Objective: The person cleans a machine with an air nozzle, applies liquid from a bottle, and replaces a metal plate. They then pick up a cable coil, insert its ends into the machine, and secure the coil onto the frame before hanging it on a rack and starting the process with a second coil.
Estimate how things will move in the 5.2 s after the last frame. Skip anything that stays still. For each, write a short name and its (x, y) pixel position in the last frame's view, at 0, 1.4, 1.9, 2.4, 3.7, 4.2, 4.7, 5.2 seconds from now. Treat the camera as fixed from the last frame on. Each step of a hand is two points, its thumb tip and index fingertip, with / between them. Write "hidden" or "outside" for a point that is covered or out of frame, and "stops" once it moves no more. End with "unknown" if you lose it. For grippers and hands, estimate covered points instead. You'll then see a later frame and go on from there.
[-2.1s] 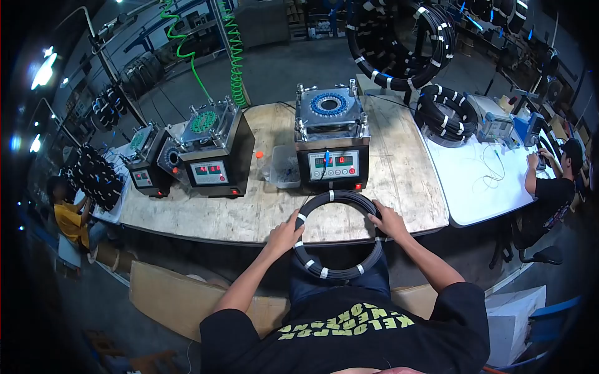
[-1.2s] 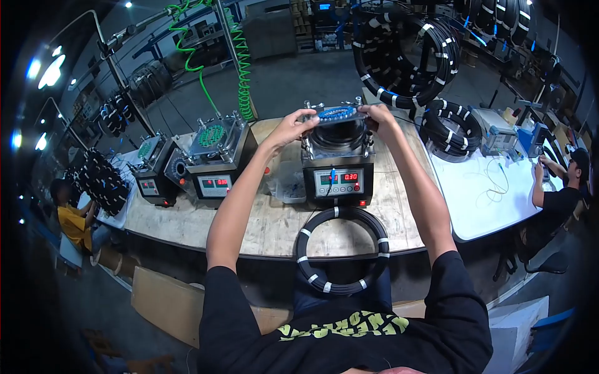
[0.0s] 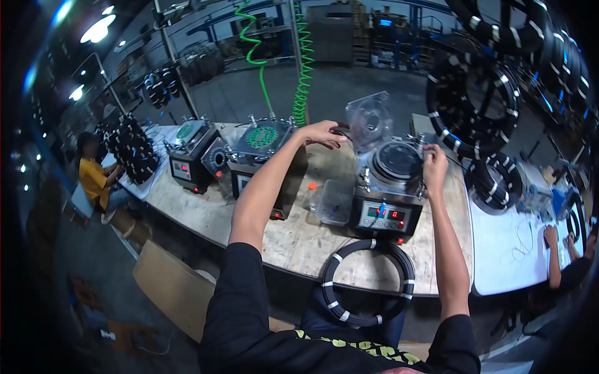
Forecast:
metal air nozzle on green hose: hidden (354, 145) (402, 128) (403, 128) (436, 137) (416, 136) (417, 138) (432, 119)
round black polishing pad: (398, 159) (398, 159) (398, 159) (398, 159) (405, 158) (379, 134) (380, 133) (401, 160)
left hand: (345, 138)/(346, 134) (343, 97)/(350, 98) (368, 110)/(372, 107) (368, 153)/(357, 132) (403, 171)/(414, 158) (374, 130)/(379, 118) (376, 137)/(372, 114) (392, 171)/(405, 164)
right hand: (431, 154)/(428, 149) (382, 138)/(377, 129) (398, 137)/(387, 132) (392, 129)/(384, 128) (427, 136)/(421, 135) (407, 140)/(404, 141) (411, 141)/(408, 141) (424, 122)/(418, 112)

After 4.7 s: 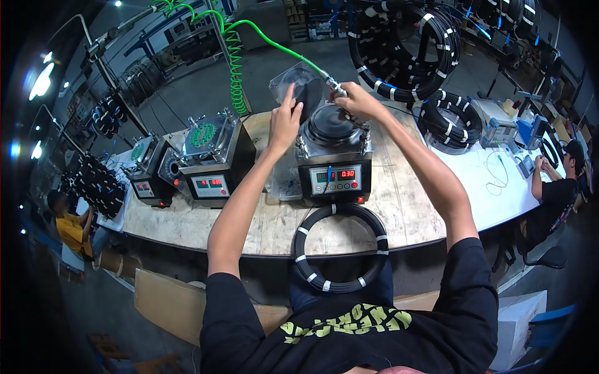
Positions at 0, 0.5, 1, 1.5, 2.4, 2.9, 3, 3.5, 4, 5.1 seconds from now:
metal air nozzle on green hose: (343, 94) (354, 73) (295, 110) (252, 108) (211, 115) hidden hidden hidden hidden hidden
clear bottle with orange cap: (262, 178) (262, 178) (262, 178) (262, 178) (262, 178) (262, 178) (261, 178) (297, 102) (355, 112) (330, 117)
round black polishing pad: (308, 100) (338, 120) (332, 122) stops
left hand: (301, 104)/(292, 83) (327, 133)/(339, 123) (265, 76)/(279, 78) (238, 75)/(239, 77) (204, 95)/(197, 95) (269, 180)/(257, 152) (269, 180)/(257, 154) (306, 110)/(286, 79) (305, 119)/(289, 97) (308, 127)/(284, 104)
right hand: (337, 99)/(334, 100) (345, 77)/(338, 69) (306, 87)/(300, 104) (338, 112)/(332, 101) (345, 110)/(333, 97) (345, 109)/(335, 96) (345, 109)/(336, 96) (326, 122)/(325, 98) (367, 108)/(359, 94) (330, 117)/(329, 116)

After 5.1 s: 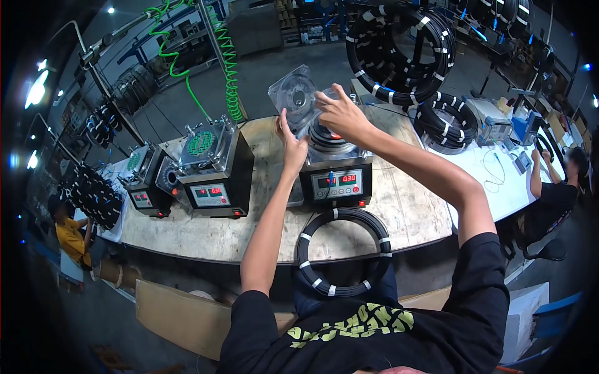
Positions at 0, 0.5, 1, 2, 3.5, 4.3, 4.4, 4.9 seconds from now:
square metal plate with blue ring: (296, 96) (296, 96) (296, 96) (296, 97) (328, 121) stops
clear bottle with orange cap: (332, 123) (310, 106) (245, 162) (263, 191) stops
left hand: (308, 133)/(283, 111) (313, 112)/(298, 100) (253, 163)/(239, 153) (293, 113)/(287, 114) (308, 131)/(293, 113) (314, 147)/(295, 112) (318, 145)/(302, 108) (328, 115)/(322, 97)
right hand: (330, 123)/(329, 121) (315, 119)/(322, 99) (337, 108)/(332, 102) (349, 103)/(342, 101) (355, 119)/(355, 108) (356, 147)/(356, 114) (351, 146)/(353, 111) (335, 104)/(340, 97)

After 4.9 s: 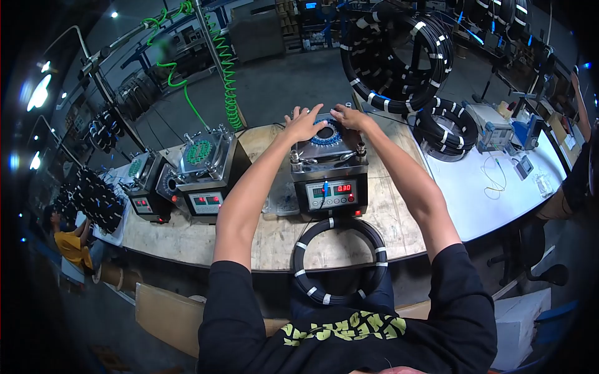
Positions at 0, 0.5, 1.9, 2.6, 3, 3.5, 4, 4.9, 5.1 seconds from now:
left hand: (323, 125)/(318, 106) (286, 149)/(283, 138) (312, 233)/(312, 230) (290, 199)/(292, 194) (288, 200)/(288, 195) (285, 195)/(285, 197) (307, 202)/(307, 197) (315, 207)/(317, 202) (315, 209)/(316, 203)
right hand: (331, 113)/(336, 106) (369, 141)/(368, 135) (328, 213)/(327, 202) (329, 215)/(320, 212) (329, 213)/(324, 207) (332, 212)/(327, 209) (328, 214)/(324, 211) stops

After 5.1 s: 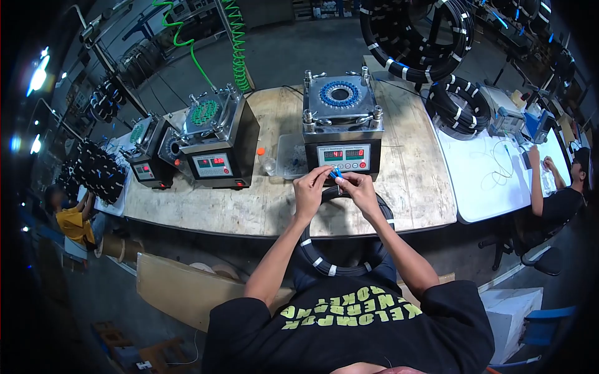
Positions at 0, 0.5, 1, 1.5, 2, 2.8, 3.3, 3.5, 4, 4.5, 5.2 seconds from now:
left hand: (327, 172)/(328, 166) (328, 174)/(333, 169) (294, 170)/(297, 166) (293, 161)/(293, 158) (317, 165)/(319, 161) (334, 168)/(334, 164) (334, 171)/(337, 166) (335, 172)/(339, 165) (327, 199)/(332, 191) (327, 200)/(335, 192) (343, 214)/(340, 198)
right hand: (338, 179)/(334, 178) (340, 176)/(336, 177) (342, 181)/(339, 177) (344, 181)/(340, 179) (343, 180)/(340, 176) (341, 181)/(339, 177) (341, 180)/(337, 177) (341, 180)/(337, 177) (357, 183)/(354, 175) (371, 198)/(363, 193) (358, 206)/(358, 202)

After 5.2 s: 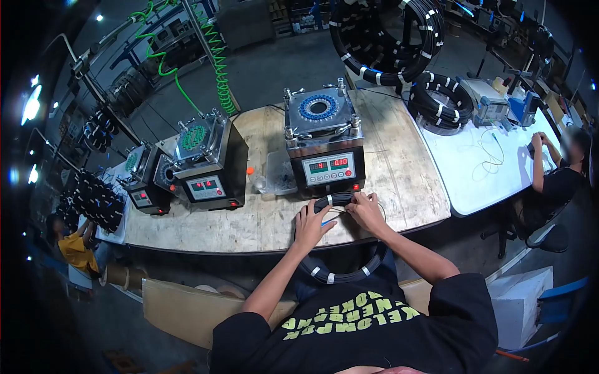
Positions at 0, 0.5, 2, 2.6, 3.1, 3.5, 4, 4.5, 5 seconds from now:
black cable coil with white tape: (341, 238) (340, 238) (438, 185) (512, 113) (538, 85) (526, 62) (488, 44) (457, 25) (433, 34)
left hand: (335, 223)/(330, 207) (319, 208)/(311, 198) (442, 179)/(452, 144) (522, 84)/(530, 66) (529, 37)/(528, 26) (488, 33)/(488, 32) (447, 45)/(451, 45) (405, 51)/(416, 53) (398, 66)/(414, 63)
right hand: (349, 213)/(349, 209) (350, 208)/(370, 204) (483, 199)/(495, 177) (547, 139)/(554, 123) (557, 88)/(561, 86) (530, 56)/(539, 58) (490, 31)/(502, 37) (455, 21)/(464, 24) (438, 9)/(453, 18)

